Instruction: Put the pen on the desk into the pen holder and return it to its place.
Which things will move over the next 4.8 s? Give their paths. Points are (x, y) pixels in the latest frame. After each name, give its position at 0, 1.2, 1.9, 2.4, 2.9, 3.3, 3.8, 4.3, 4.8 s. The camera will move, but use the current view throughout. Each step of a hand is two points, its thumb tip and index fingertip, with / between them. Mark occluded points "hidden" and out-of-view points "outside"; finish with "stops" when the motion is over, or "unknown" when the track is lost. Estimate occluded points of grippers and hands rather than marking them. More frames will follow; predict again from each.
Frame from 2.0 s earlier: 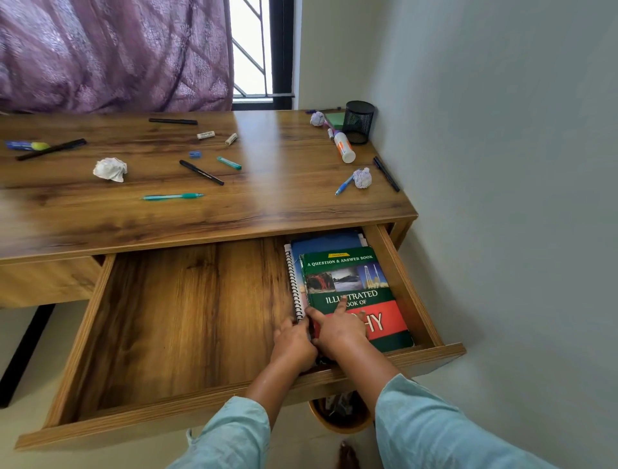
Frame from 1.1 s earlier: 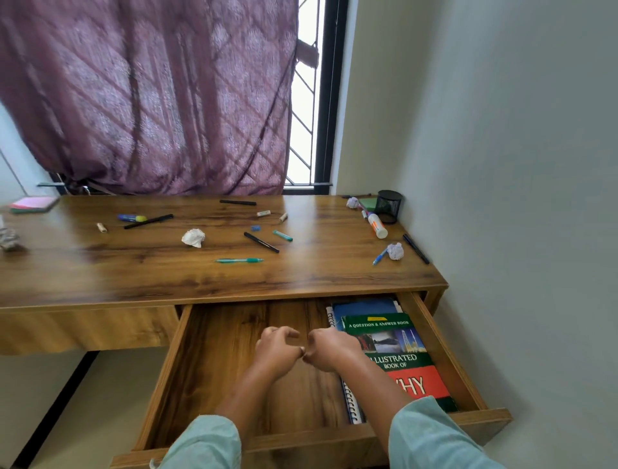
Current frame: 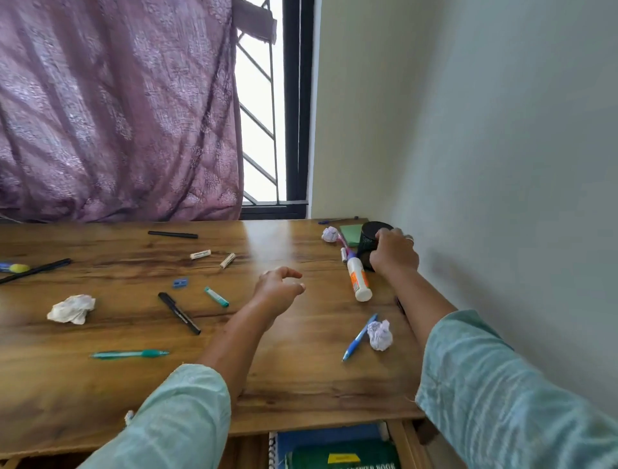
black mesh pen holder: (372, 242) (370, 245) (281, 297) (280, 319) (281, 315) (281, 317) (286, 317) stops
light blue pen: (359, 337) (359, 337) (359, 337) (346, 358) (327, 265) (300, 305) (305, 323) stops
black marker with dark blue cap: (413, 325) (413, 325) (413, 325) (413, 325) (413, 325) (413, 325) (405, 308) (398, 292) (314, 282)
left hand: (302, 282)/(301, 274) (307, 297)/(304, 287) (307, 301)/(271, 281) (307, 332)/(263, 301) stops
right hand: (377, 249)/(380, 233) (363, 239)/(368, 221) (305, 298)/(297, 301) (353, 326)/(348, 315) (315, 275)/(332, 236) (294, 299)/(291, 298) (363, 282)/(364, 285) (410, 305)/(409, 300) (308, 285)/(315, 252)

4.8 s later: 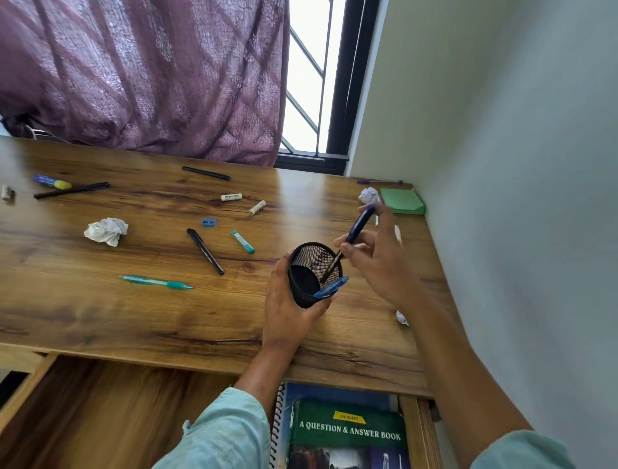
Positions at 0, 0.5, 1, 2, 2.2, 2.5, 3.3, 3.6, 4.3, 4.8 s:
black mesh pen holder: (314, 275) (311, 272) (313, 262) (313, 245) (313, 242) (313, 242) (313, 246) (316, 223) (318, 210) (313, 216)
light blue pen: (331, 287) (337, 275) (319, 237) (339, 204) (331, 198) (327, 200) (334, 208) (341, 181) (350, 167) (327, 177)
black marker with dark blue cap: (349, 242) (334, 270) (293, 258) (295, 240) (294, 235) (294, 235) (295, 232) (298, 214) (301, 201) (293, 208)
pink pen: (383, 206) (383, 206) (381, 201) (386, 161) (315, 179) (322, 223) (295, 225) (301, 223) (299, 210) (299, 214)
clear ballpoint pen with blue cap: (380, 182) (380, 182) (380, 182) (380, 182) (380, 182) (380, 182) (380, 182) (380, 182) (367, 183) (324, 169)
left hand: (333, 296)/(292, 249) (330, 294)/(286, 248) (334, 283)/(292, 248) (337, 265)/(294, 232) (335, 260)/(292, 226) (335, 259)/(291, 227) (335, 256)/(298, 224) (336, 241)/(303, 213) (335, 229)/(307, 197) (331, 233)/(298, 205)
right hand: (342, 244)/(356, 208) (337, 248)/(323, 245) (385, 207)/(378, 205) (379, 175)/(392, 156) (336, 189)/(326, 181) (336, 208)/(335, 205) (295, 199)/(283, 192) (354, 179)/(343, 176) (374, 181)/(371, 183) (327, 150)/(321, 145)

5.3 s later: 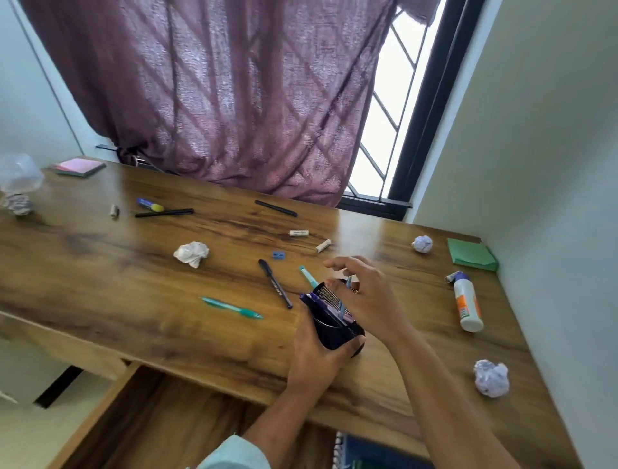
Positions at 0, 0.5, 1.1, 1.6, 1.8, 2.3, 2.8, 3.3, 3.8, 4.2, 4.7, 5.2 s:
black mesh pen holder: (334, 318) (66, 336) (104, 296) (125, 257) (140, 249) (139, 239) (161, 230) (174, 224) (183, 221) (196, 219) (214, 216) (210, 212)
light blue pen: (271, 273) (81, 315) (115, 282) (131, 252) (150, 247) (147, 234) (169, 224) (182, 216) (193, 216) (206, 211) (224, 208) (220, 203)
black marker with dark blue cap: (313, 306) (34, 325) (82, 286) (108, 252) (127, 247) (134, 227) (156, 216) (163, 211) (176, 207) (188, 204) (208, 201) (205, 199)
pink pen: hidden hidden hidden hidden hidden (138, 229) (160, 219) (169, 214) (182, 210) (194, 209) (213, 206) (209, 201)
clear ballpoint pen with blue cap: (330, 308) outside outside outside outside (13, 186) (52, 174) (65, 162) (87, 159) (110, 158) (138, 157) (134, 152)
teal green pen: (232, 308) (232, 308) (239, 292) (94, 227) (103, 224) (93, 198) (157, 230) (167, 228) (180, 224) (193, 220) (211, 217) (206, 213)
black marker pen: (275, 283) (275, 283) (275, 283) (275, 283) (275, 283) (275, 283) (275, 283) (256, 261) (158, 181) hidden hidden hidden
small teal and white lead case: (309, 277) (309, 277) (309, 277) (309, 277) (309, 277) (309, 277) (309, 277) (309, 277) (309, 277) (309, 277) (292, 250) (214, 215)
left hand: (367, 340)/(325, 300) (83, 372)/(54, 314) (110, 326)/(90, 272) (125, 283)/(112, 241) (135, 273)/(138, 235) (126, 262)/(141, 232) (153, 253)/(162, 221) (168, 247)/(172, 213) (180, 242)/(185, 212) (192, 239)/(196, 210) (208, 234)/(217, 209) (205, 230)/(212, 204)
right hand: (326, 279)/(322, 264) (232, 336)/(242, 304) (249, 316)/(254, 303) (112, 213)/(111, 210) (111, 209)/(115, 206) (107, 190)/(105, 180) (159, 205)/(155, 195) (261, 266)/(265, 259) (172, 188)/(174, 166) (230, 210)/(232, 202) (286, 255)/(290, 245) (219, 196)/(218, 192)

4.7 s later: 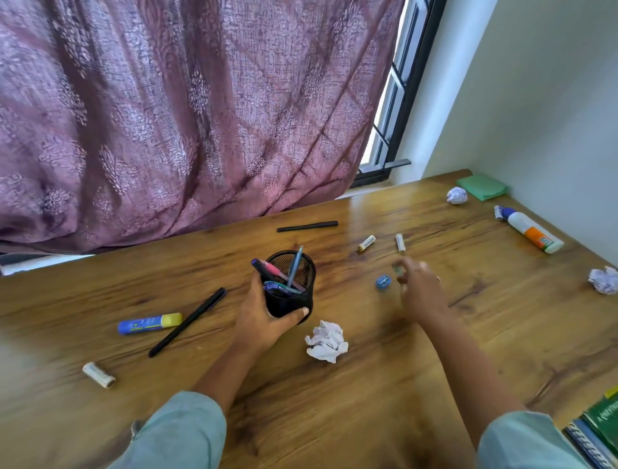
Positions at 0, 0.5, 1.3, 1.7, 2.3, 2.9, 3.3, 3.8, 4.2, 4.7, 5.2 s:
black mesh pen holder: (289, 284) (289, 284) (286, 287) (285, 270) (284, 264) (265, 293) (223, 352) (124, 414) (23, 432) outside outside
light blue pen: (295, 266) (295, 264) (299, 251) (289, 253) (288, 246) (269, 274) (217, 325) (108, 405) (10, 409) outside outside
black marker with dark blue cap: (263, 270) (264, 270) (264, 269) (260, 259) (260, 253) (238, 285) (191, 340) (93, 443) outside outside outside
pink pen: (275, 272) (274, 270) (274, 270) (270, 259) (269, 252) (249, 282) (200, 335) (95, 429) outside outside outside
clear ballpoint pen with blue cap: (274, 287) (275, 286) (275, 286) (272, 274) (273, 268) (254, 301) hidden hidden hidden hidden hidden
teal green pen: (281, 287) (281, 288) (280, 279) (279, 275) (280, 269) (260, 301) (217, 354) (132, 425) (16, 443) outside outside
small teal and white lead case: (400, 270) (296, 284) (296, 277) (296, 273) (295, 266) (278, 295) hidden hidden hidden hidden hidden
small blue sharpener: (383, 282) (383, 282) (294, 275) hidden hidden hidden hidden hidden hidden hidden hidden
slim black pen: (307, 226) (307, 226) (307, 226) (307, 226) (301, 236) (299, 259) (230, 323) (116, 377) (40, 372) (30, 362) (17, 374)
long black pen: (187, 322) (187, 322) (187, 322) (187, 322) (187, 322) (187, 322) (187, 322) (184, 327) (181, 330) outside outside
left hand: (308, 312)/(277, 272) (308, 311)/(277, 271) (308, 310)/(277, 270) (304, 296)/(275, 260) (303, 288)/(273, 253) (288, 321)/(256, 286) (254, 370)/(210, 332) (160, 442)/(102, 403) (74, 451)/(0, 431) (40, 460)/outside outside
right hand: (407, 279)/(396, 265) (313, 258)/(300, 254) (285, 276)/(284, 272) (321, 239)/(315, 233) (330, 234)/(329, 225) (303, 242)/(300, 248) (211, 315)/(217, 320) (86, 346)/(86, 347) (205, 317)/(193, 303) outside outside

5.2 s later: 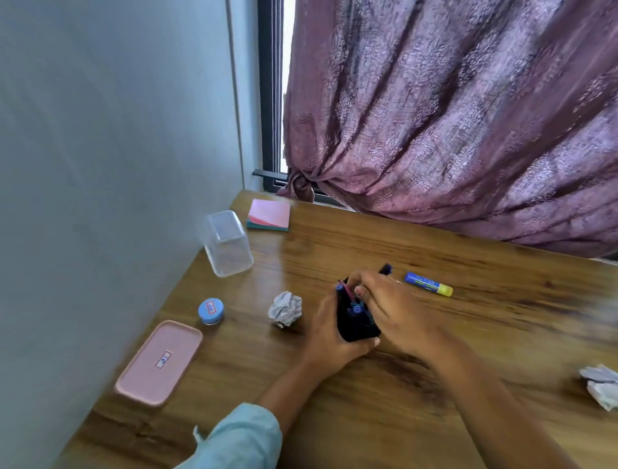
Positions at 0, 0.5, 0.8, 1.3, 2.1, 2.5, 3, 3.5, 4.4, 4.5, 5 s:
black mesh pen holder: (355, 315) (350, 317) (370, 312) (463, 332) outside outside outside outside hidden hidden hidden
light blue pen: (369, 284) (369, 287) (369, 289) (452, 308) outside outside outside outside hidden hidden outside
black marker with dark blue cap: (342, 293) (344, 297) (345, 300) (423, 320) hidden hidden hidden hidden hidden hidden hidden
pink pen: (349, 291) (350, 292) (351, 293) (431, 312) outside outside outside outside hidden hidden outside
teal green pen: (363, 305) (363, 308) (362, 310) (444, 335) outside hidden hidden hidden hidden hidden hidden
slim black pen: (383, 272) (387, 279) (390, 283) (480, 293) outside outside outside hidden hidden hidden hidden
long black pen: (358, 305) (390, 320) (411, 330) (450, 348) outside outside outside outside hidden hidden hidden
left hand: (380, 339)/(355, 292) (376, 340)/(354, 288) (382, 344)/(362, 293) (460, 376)/(451, 320) outside outside outside outside unknown
right hand: (355, 286)/(343, 290) (344, 265)/(333, 245) (377, 290)/(388, 257) (417, 348)/(491, 279) outside outside outside outside unknown

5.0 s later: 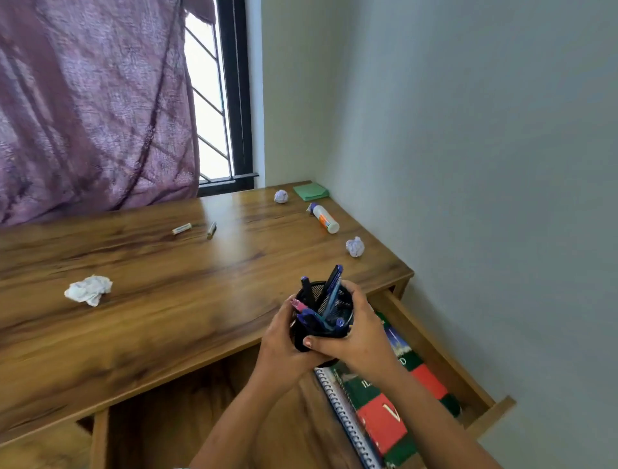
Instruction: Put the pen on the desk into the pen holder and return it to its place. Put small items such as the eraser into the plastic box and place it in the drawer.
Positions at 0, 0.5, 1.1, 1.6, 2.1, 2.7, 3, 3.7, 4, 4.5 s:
black mesh pen holder: (323, 317) (377, 206) (363, 212) (362, 203) (366, 210) hidden hidden hidden hidden hidden
light blue pen: (332, 297) (385, 194) (366, 204) hidden hidden hidden hidden hidden hidden hidden
pink pen: (299, 306) (359, 190) (345, 200) hidden hidden hidden hidden hidden hidden hidden
slim black pen: (329, 283) (389, 180) (372, 192) (373, 190) (372, 190) hidden hidden hidden hidden hidden
long black pen: (307, 289) (370, 182) (358, 193) (360, 190) (361, 190) hidden hidden hidden hidden hidden
left hand: (336, 355)/(318, 306) (330, 258)/(327, 237) (334, 248)/(332, 235) (320, 254)/(315, 242) (273, 282)/(268, 268) outside unknown
right hand: (300, 343)/(329, 282) (360, 211)/(384, 187) (346, 218)/(364, 203) (348, 212)/(377, 191) (274, 254)/(273, 228) outside outside outside outside outside

